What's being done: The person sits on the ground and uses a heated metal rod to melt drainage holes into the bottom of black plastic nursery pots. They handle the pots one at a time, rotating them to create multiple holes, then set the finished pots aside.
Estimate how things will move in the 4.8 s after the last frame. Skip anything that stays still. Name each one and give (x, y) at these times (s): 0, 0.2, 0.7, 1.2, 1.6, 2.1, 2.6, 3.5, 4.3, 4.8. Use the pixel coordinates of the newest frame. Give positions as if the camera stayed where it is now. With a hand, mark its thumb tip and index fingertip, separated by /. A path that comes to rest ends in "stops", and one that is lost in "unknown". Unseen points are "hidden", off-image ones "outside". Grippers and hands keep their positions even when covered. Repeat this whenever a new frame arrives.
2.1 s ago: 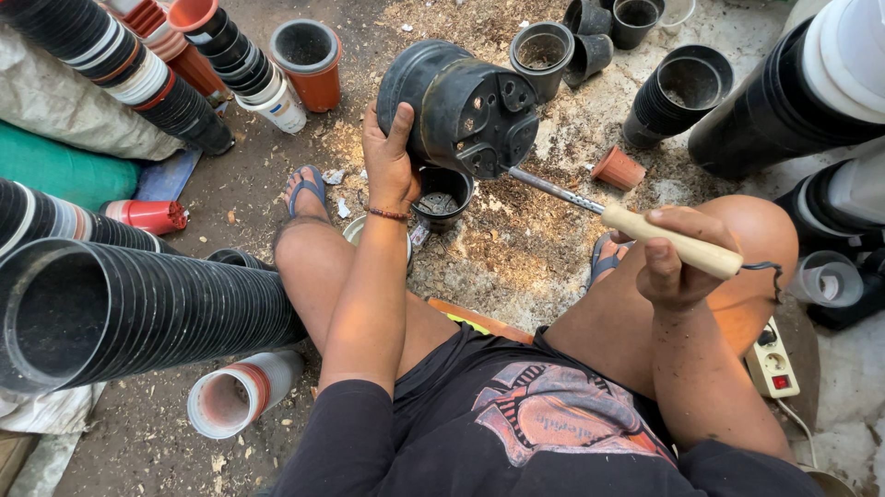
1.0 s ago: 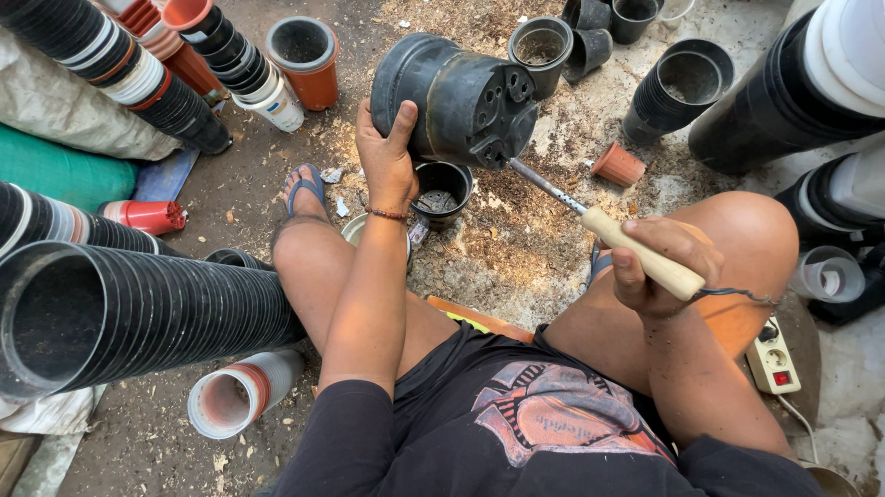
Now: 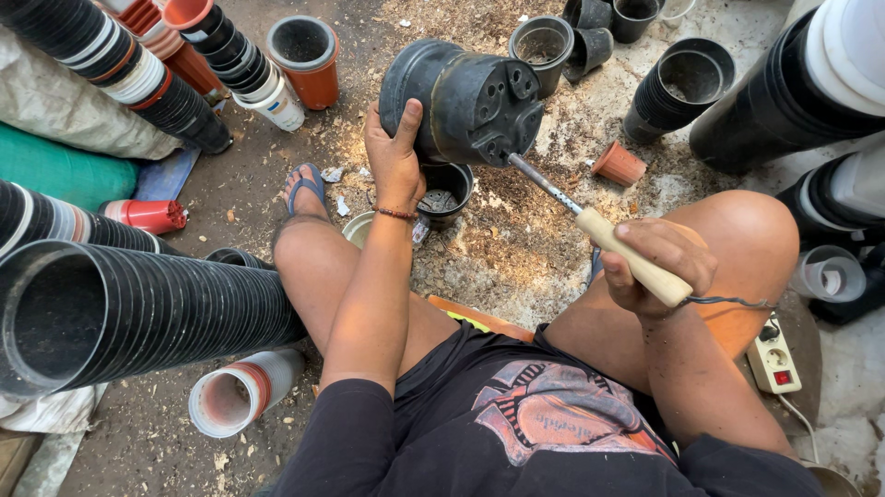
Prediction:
soldering iron with wooden handle: (597, 228) (594, 229) (619, 223) (594, 234) (610, 230) (606, 222) (611, 216) (633, 216) (618, 223) (623, 218)
right hand: (606, 250)/(627, 231) (602, 253)/(617, 233) (642, 253)/(652, 226) (603, 263)/(620, 241) (626, 254)/(637, 234) (622, 247)/(639, 226) (633, 225)/(641, 211) (661, 235)/(665, 211) (632, 243)/(645, 222) (643, 237)/(653, 214)

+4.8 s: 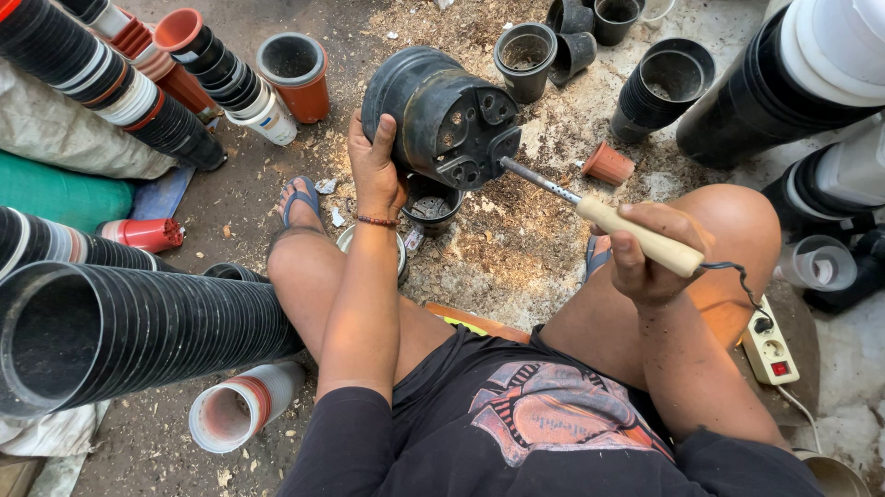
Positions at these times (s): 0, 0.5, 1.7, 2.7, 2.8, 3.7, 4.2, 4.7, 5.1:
soldering iron with wooden handle: (600, 214) (604, 217) (608, 213) (614, 209) (614, 210) (623, 213) (622, 214) outside outside
black plastic nursery pot: (441, 117) (442, 119) (440, 124) (442, 128) (442, 127) (445, 130) (449, 133) (425, 100) (415, 97)
left hand: (385, 120)/(383, 110) (385, 119)/(383, 111) (387, 124)/(380, 111) (393, 130)/(382, 114) (394, 131)/(382, 114) (390, 130)/(382, 116) (392, 128)/(390, 117) (367, 98)/(379, 85) (370, 107)/(380, 81)
right hand: (620, 232)/(630, 209) (622, 234)/(635, 211) (627, 224)/(635, 208) (638, 215)/(640, 203) (637, 216)/(641, 205) (647, 238)/(653, 211) (641, 233)/(656, 211) outside outside

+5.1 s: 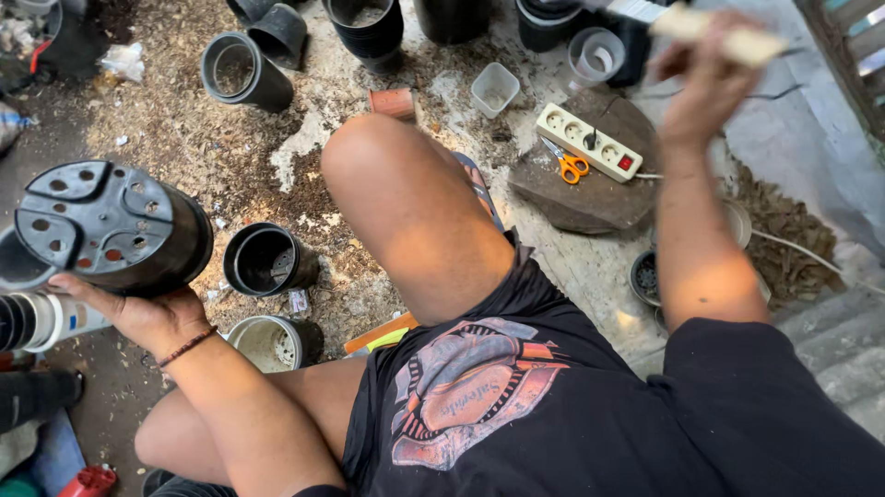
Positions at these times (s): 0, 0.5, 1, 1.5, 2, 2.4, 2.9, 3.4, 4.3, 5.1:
soldering iron with wooden handle: (684, 23) (558, 170) (538, 181) (538, 181) hidden hidden hidden hidden hidden hidden
black plastic nursery pot: (113, 228) (138, 237) (156, 219) (145, 226) (172, 207) (210, 277) (224, 299) (227, 293) (229, 295) (192, 141)
left hand: (61, 289)/(68, 241) (94, 296)/(96, 255) (92, 282)/(124, 223) (72, 296)/(98, 241) (108, 273)/(135, 230) (151, 274)/(189, 232) (198, 279)/(227, 246) (198, 275)/(224, 248) (219, 258)/(237, 239) (143, 265)/(128, 249)
right hand: (721, 36)/(715, 26) (579, 162)/(563, 167) (579, 171)/(542, 198) (549, 174)/(533, 190) (253, 269)/(118, 110) (259, 312)/(112, 170) (276, 336)/(131, 216) (275, 338)/(121, 218) (283, 337)/(125, 228) (231, 58)/(167, 71)

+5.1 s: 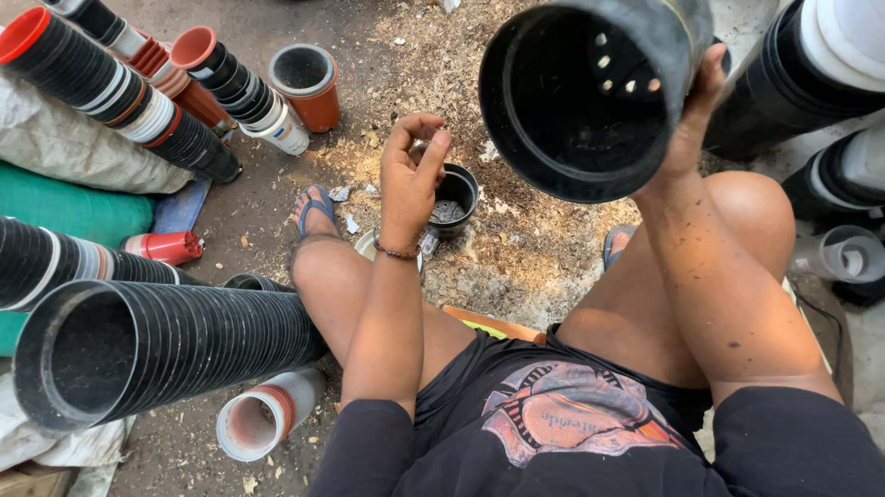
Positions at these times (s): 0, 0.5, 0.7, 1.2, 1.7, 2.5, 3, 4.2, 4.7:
black plastic nursery pot: (595, 90) (532, 98) (490, 86) (420, 99) (463, 96) (356, 109) outside outside outside
black plastic pot with whitish ring stain: (448, 197) (448, 197) (448, 197) (448, 197) (448, 197) (448, 197) (448, 197) (448, 197) (433, 208)
left hand: (446, 139)/(441, 121) (434, 142)/(439, 103) (406, 123)/(404, 96) (333, 155)/(325, 127) (372, 142)/(355, 114) (274, 169)/(277, 160) outside (377, 200)/(354, 172) (414, 253)/(377, 193)
right hand: (718, 61)/(629, 33) (584, 82)/(548, 104) (598, 71)/(575, 50) (396, 133)/(396, 128) (444, 133)/(454, 132) (410, 130)/(412, 132) (466, 145)/(472, 144) (430, 255)/(431, 248) (424, 227)/(428, 225)

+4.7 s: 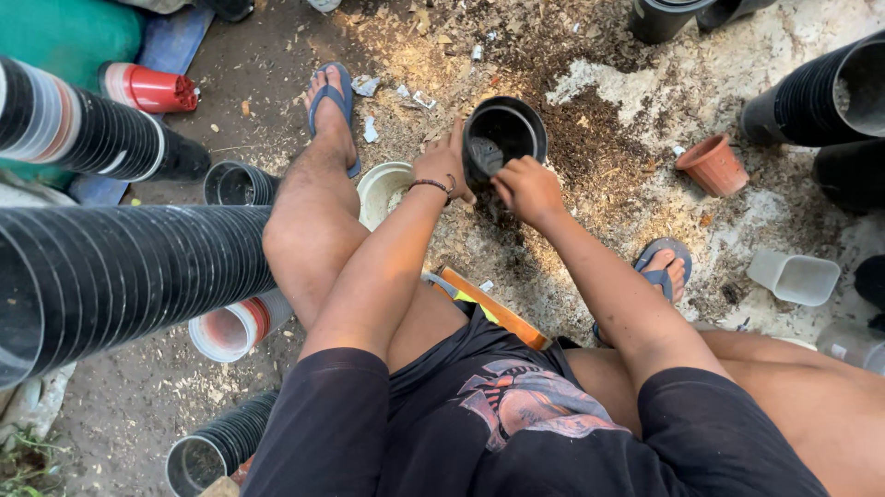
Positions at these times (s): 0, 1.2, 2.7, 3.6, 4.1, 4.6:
black plastic pot with whitish ring stain: (503, 141) (518, 185) (598, 138) (635, 70) (599, 75) (599, 84)
black plastic pot with debris inside: hidden (500, 204) (523, 177) (506, 131) (496, 143) (497, 150)
left hand: (471, 202)/(452, 118) (534, 206)/(519, 127) (517, 217)/(534, 145) (520, 177)/(516, 172) (509, 195)/(506, 181) (505, 192)/(511, 180)
right hand: (495, 182)/(500, 180) (537, 140)/(536, 148) (620, 91)/(608, 98) (665, 44)/(640, 36) (667, 59)/(643, 66) (648, 55)/(624, 58)

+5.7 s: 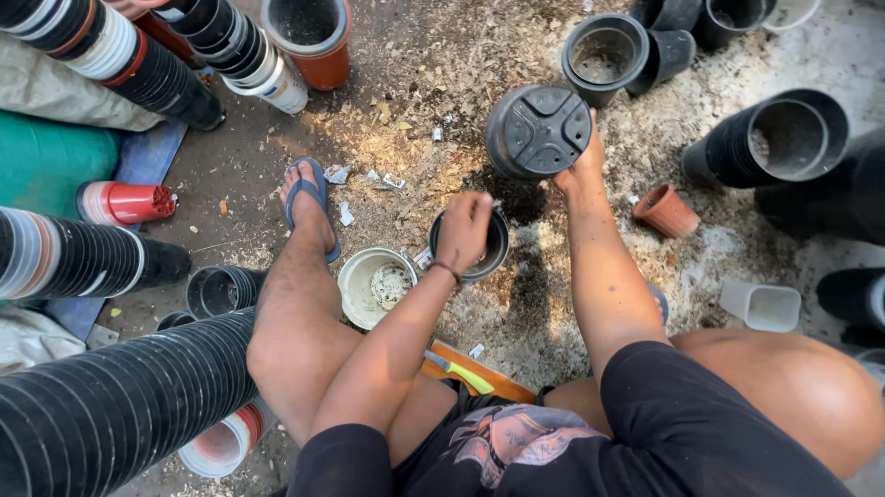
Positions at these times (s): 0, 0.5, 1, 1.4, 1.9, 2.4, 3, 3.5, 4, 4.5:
soldering iron with wooden handle: hidden hidden hidden (759, 420) (739, 451) (775, 478) outside outside outside outside
black plastic pot with whitish ring stain: (539, 131) (538, 175) (512, 143) (508, 144) (521, 175) (518, 206) (544, 258) (550, 277) stops
left hand: (486, 197)/(484, 204) (464, 171)/(506, 156) (445, 163)/(477, 135) (446, 168)/(482, 135) (450, 168)/(492, 147) (416, 189)/(457, 162) (440, 219)/(469, 200) (454, 248)/(474, 226) (460, 248)/(471, 215) (464, 244)/(476, 210)
right hand: (595, 107)/(566, 101) (604, 119)/(598, 144) outside (716, 432)/(694, 420) (782, 481)/(731, 452) outside outside outside outside outside

